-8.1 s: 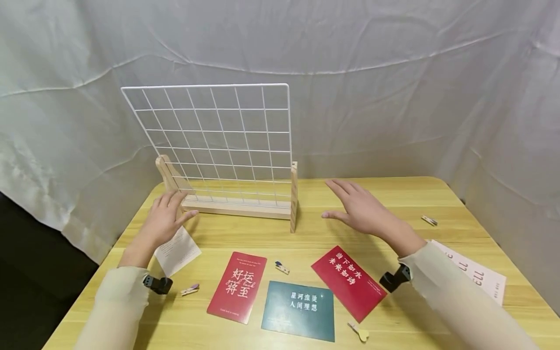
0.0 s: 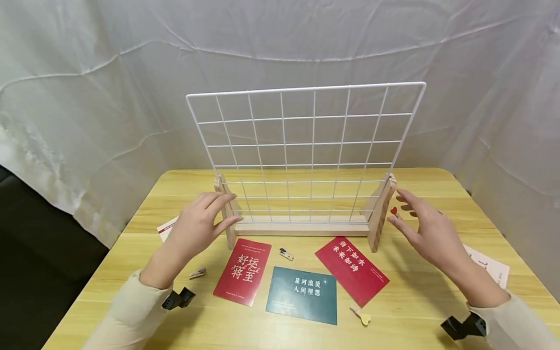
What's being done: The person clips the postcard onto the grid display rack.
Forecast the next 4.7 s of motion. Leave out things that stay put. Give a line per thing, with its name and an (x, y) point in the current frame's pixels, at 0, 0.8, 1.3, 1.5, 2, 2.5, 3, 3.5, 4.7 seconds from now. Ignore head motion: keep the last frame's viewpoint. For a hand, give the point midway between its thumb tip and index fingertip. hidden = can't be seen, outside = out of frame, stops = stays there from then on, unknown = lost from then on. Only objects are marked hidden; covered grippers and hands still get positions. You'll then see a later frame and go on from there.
wooden clip with yellow heart: (361, 316) (361, 316) (361, 316) (361, 316) (361, 316) (361, 316) (361, 317) (361, 315) (363, 303)
left hand: (239, 208) (285, 237) (312, 246) (320, 247) (339, 253) (352, 256) (358, 262) (356, 266) (353, 267)
right hand: (394, 206) (386, 240) (374, 268) (371, 276) (367, 298) (362, 307) (362, 313) (364, 313) (366, 300)

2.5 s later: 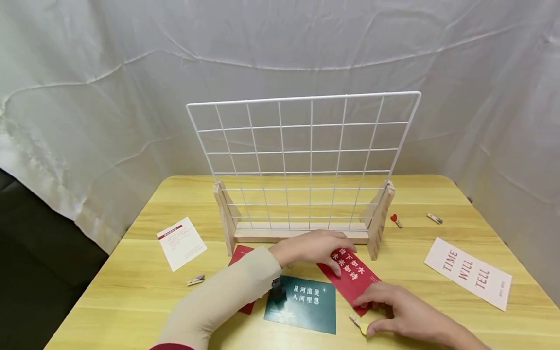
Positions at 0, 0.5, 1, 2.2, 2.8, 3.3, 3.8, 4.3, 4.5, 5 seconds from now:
red postcard reading 当下如水 未来如诗: (350, 277) (350, 278) (349, 279) (349, 280) (346, 278) (345, 274) (343, 262) (344, 247) (342, 238) (338, 222)
wooden clip with yellow heart: (360, 326) (360, 326) (360, 323) (362, 311) (364, 293) (366, 286) (369, 276) (374, 256) (375, 246) (376, 225)
left hand: (352, 263) (357, 269) (355, 273) (353, 274) (351, 265) (348, 259) (348, 248) (338, 235) (336, 227) (333, 211)
right hand: (361, 315) (362, 321) (363, 322) (365, 308) (367, 294) (368, 286) (373, 276) (379, 256) (379, 247) (381, 226)

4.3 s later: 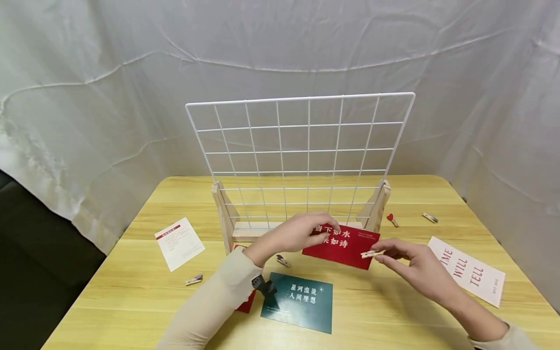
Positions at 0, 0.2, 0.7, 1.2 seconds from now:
red postcard reading 当下如水 未来如诗: (341, 245) (340, 237) (336, 220) (332, 202)
wooden clip with yellow heart: (371, 254) (372, 245) (373, 223) (364, 205)
left hand: (336, 233) (334, 226) (330, 210) (326, 193)
right hand: (375, 254) (376, 245) (377, 224) (371, 207)

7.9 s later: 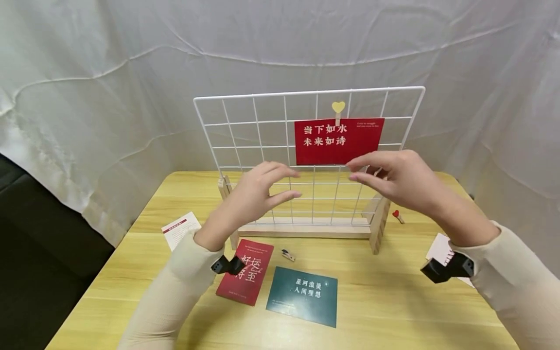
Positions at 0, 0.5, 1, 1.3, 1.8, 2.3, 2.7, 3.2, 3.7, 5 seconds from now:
left hand: (301, 186) (289, 211) (285, 223) (285, 227) (286, 237) (289, 248) (290, 253) stops
right hand: (352, 177) (351, 198) (350, 219) (346, 231) (334, 253) (327, 266) (322, 278) (318, 291) (317, 295) (326, 297)

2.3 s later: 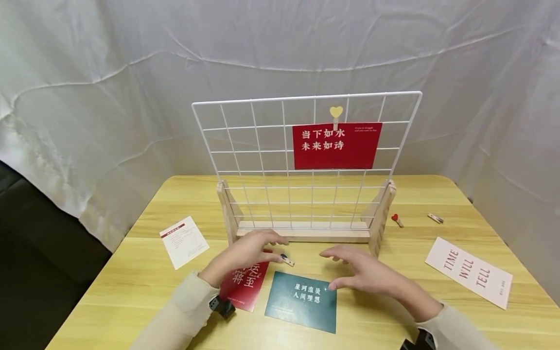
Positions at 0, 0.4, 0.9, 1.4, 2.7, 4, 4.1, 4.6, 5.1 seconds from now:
teal postcard: (302, 301) (302, 301) (302, 302) (302, 302) (308, 301) (309, 298) (308, 297) (308, 288) (307, 277)
wooden clip with blue decoration: (287, 260) (287, 260) (287, 260) (286, 262) (287, 259) (285, 255) (285, 255) (281, 248) (277, 237)
left hand: (287, 252) (289, 257) (289, 261) (287, 261) (287, 260) (288, 255) (288, 255) (285, 245) (280, 236)
right hand: (326, 270) (321, 283) (317, 296) (316, 301) (325, 302) (323, 296) (322, 292) (322, 281) (324, 260)

